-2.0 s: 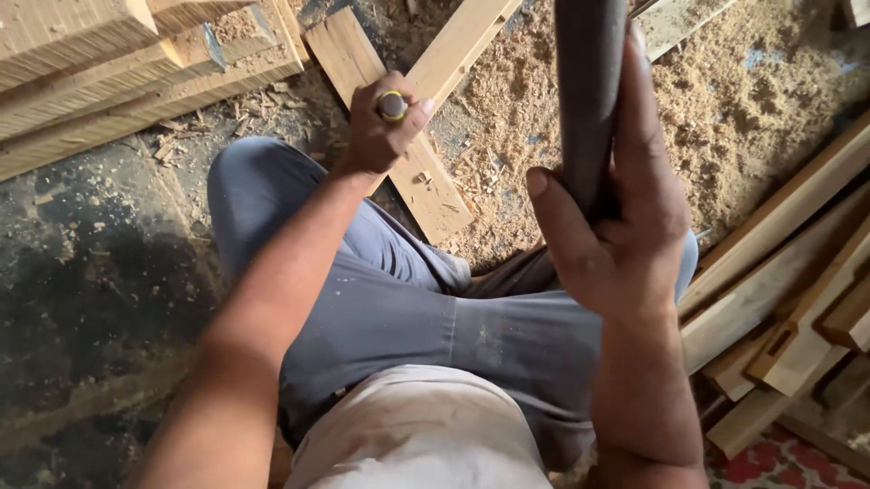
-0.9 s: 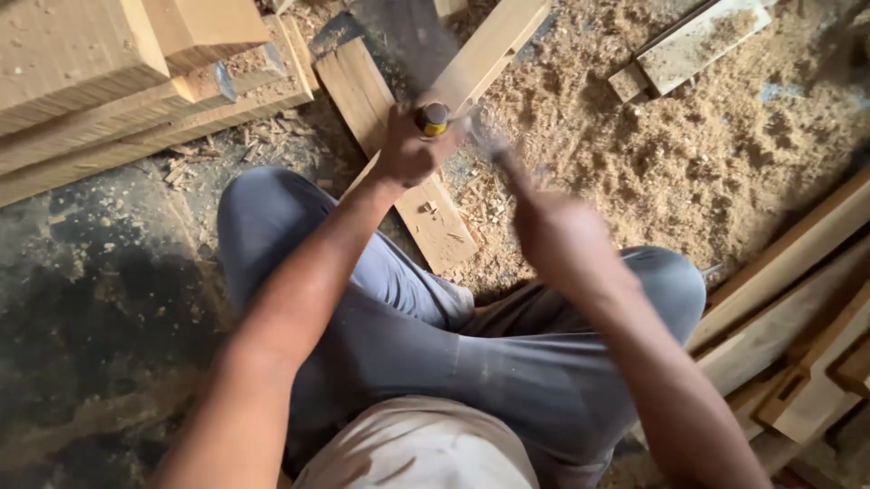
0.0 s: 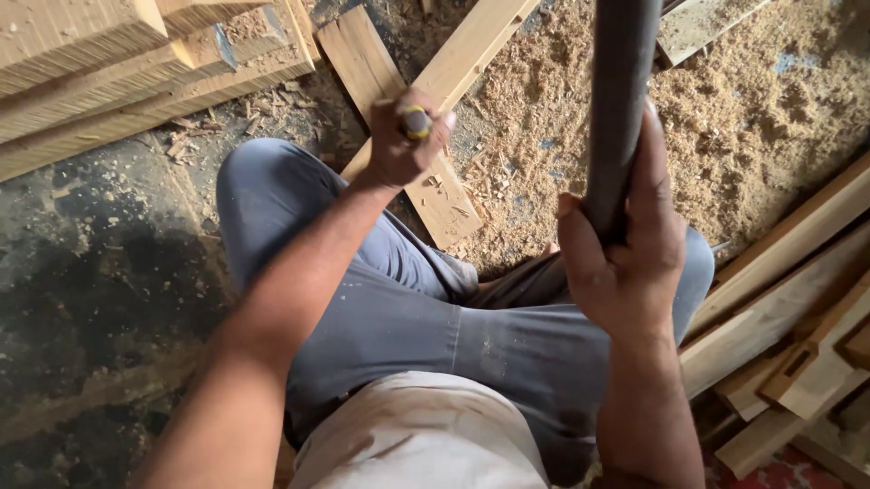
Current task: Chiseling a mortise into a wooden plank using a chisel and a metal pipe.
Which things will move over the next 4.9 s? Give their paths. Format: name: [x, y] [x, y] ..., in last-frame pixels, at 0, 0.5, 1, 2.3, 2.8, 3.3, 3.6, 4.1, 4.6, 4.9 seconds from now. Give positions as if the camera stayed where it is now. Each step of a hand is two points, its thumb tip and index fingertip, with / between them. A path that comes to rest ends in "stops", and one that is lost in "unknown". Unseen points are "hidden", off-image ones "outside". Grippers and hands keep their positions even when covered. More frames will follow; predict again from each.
yellow and black handled chisel: [415, 124] [410, 119] [407, 109] [416, 116] [424, 120] [415, 122] [401, 129] [419, 138] [402, 138] [396, 138]
dark metal pipe: [620, 102] [431, 74] [661, 103] [437, 100] [804, 170] [544, 116] [550, 136] [514, 113] [442, 142] [403, 115]
left hand: [444, 111]/[426, 122] [445, 115]/[428, 122] [438, 94]/[422, 110] [449, 115]/[438, 122] [457, 115]/[439, 125] [431, 118]/[414, 99] [426, 120]/[412, 113] [442, 137]/[431, 132] [424, 140]/[409, 136] [423, 141]/[408, 137]
right hand: [581, 198]/[651, 120] [527, 192]/[526, 123] [612, 216]/[678, 133] [511, 219]/[508, 152] [624, 198]/[690, 155] [542, 234]/[577, 177] [552, 243]/[567, 233] [557, 267]/[574, 250] [516, 189]/[519, 185] [515, 180]/[516, 170]

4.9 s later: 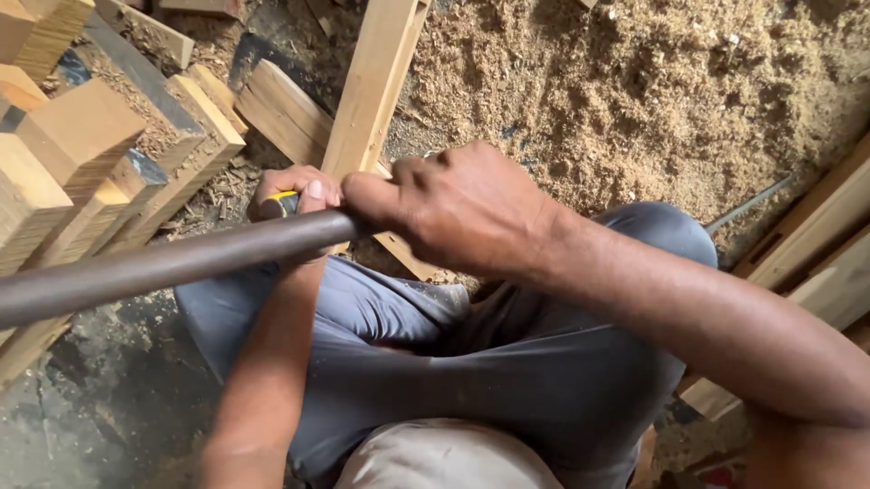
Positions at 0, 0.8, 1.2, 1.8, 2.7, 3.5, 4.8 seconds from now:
yellow and black handled chisel: [294, 202] [295, 206] [300, 210] [311, 208] [314, 197] [332, 169] hidden
dark metal pipe: [204, 255] [285, 164] [298, 162] [225, 259] [313, 214] [269, 223] [223, 194]
left hand: [319, 186]/[308, 189] [316, 185]/[318, 196] [319, 189]/[321, 195] [335, 194]/[325, 197] [334, 188]/[322, 188] [359, 158]/[342, 160] [316, 149]/[304, 156]
right hand: [390, 202]/[385, 191] [449, 190]/[463, 180] [455, 190]/[473, 187] [427, 214]/[426, 202] [441, 195]/[435, 192] [473, 259]/[480, 247] [438, 226]/[442, 214]

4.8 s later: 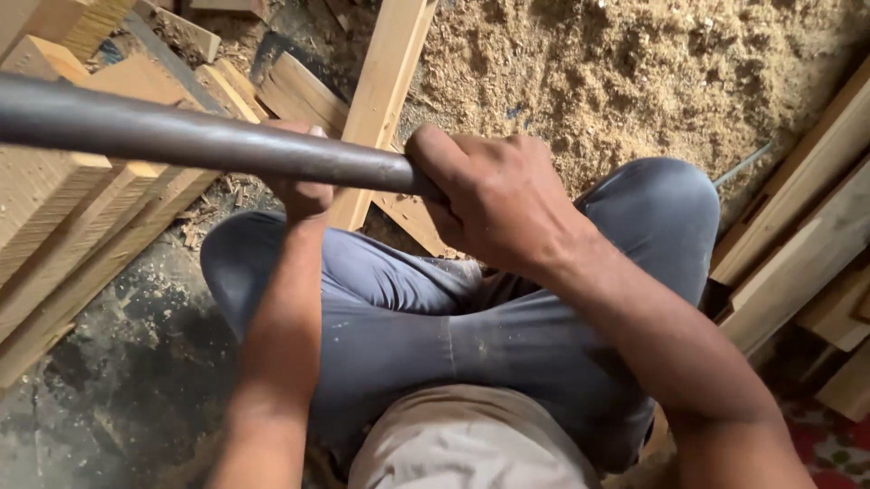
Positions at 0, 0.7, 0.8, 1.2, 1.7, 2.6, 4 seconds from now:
yellow and black handled chisel: hidden [333, 140] [331, 147] [313, 154] [294, 113] outside [216, 175]
dark metal pipe: [231, 145] [225, 167] [233, 167] [404, 60] [481, 34] [481, 34] outside
long wooden plank with mortises: [390, 61] [390, 61] [390, 61] [390, 61] [390, 61] [332, 10] [152, 104]
left hand: [317, 130]/[306, 138] [360, 134]/[344, 138] [358, 134]/[344, 138] [281, 111]/[281, 128] [260, 46]/[272, 70] [352, 168]/[327, 139] [218, 142]/[223, 157]
right hand: [434, 182]/[437, 166] [420, 194]/[430, 168] [421, 185]/[429, 166] [462, 136]/[465, 130] [371, 142]/[381, 93] [426, 46]/[420, 37] [457, 49]/[490, 17]

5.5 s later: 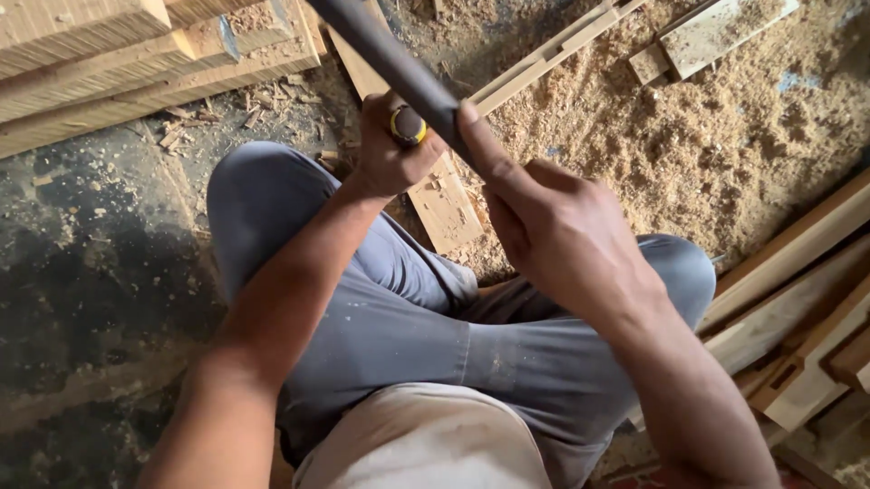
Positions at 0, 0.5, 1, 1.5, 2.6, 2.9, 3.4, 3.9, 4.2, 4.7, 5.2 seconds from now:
yellow and black handled chisel: [409, 128] [419, 131] [377, 114] [379, 117] [403, 117] [406, 126] [404, 138] [342, 84] [401, 102] [401, 108] [412, 117]
dark metal pipe: [408, 79] [436, 78] [469, 106] [497, 119] [507, 132] [419, 102] [400, 104] [482, 103] [569, 112] [551, 130] [478, 111]
left hand: [443, 131]/[442, 127] [449, 133]/[450, 118] [416, 95]/[399, 107] [418, 96]/[398, 111] [445, 103]/[423, 115] [450, 116]/[431, 127] [446, 127]/[434, 125] [381, 68]/[380, 88] [443, 101]/[416, 112] [448, 101]/[423, 111] [458, 111]/[430, 121]
right hand: [495, 202]/[470, 124] [497, 201]/[490, 132] [516, 230]/[517, 157] [525, 233]/[540, 156] [528, 237]/[547, 157] [511, 210]/[490, 144] [501, 208]/[467, 141] [512, 218]/[514, 148] [559, 231]/[598, 156] [551, 239]/[589, 162] [527, 220]/[534, 139]

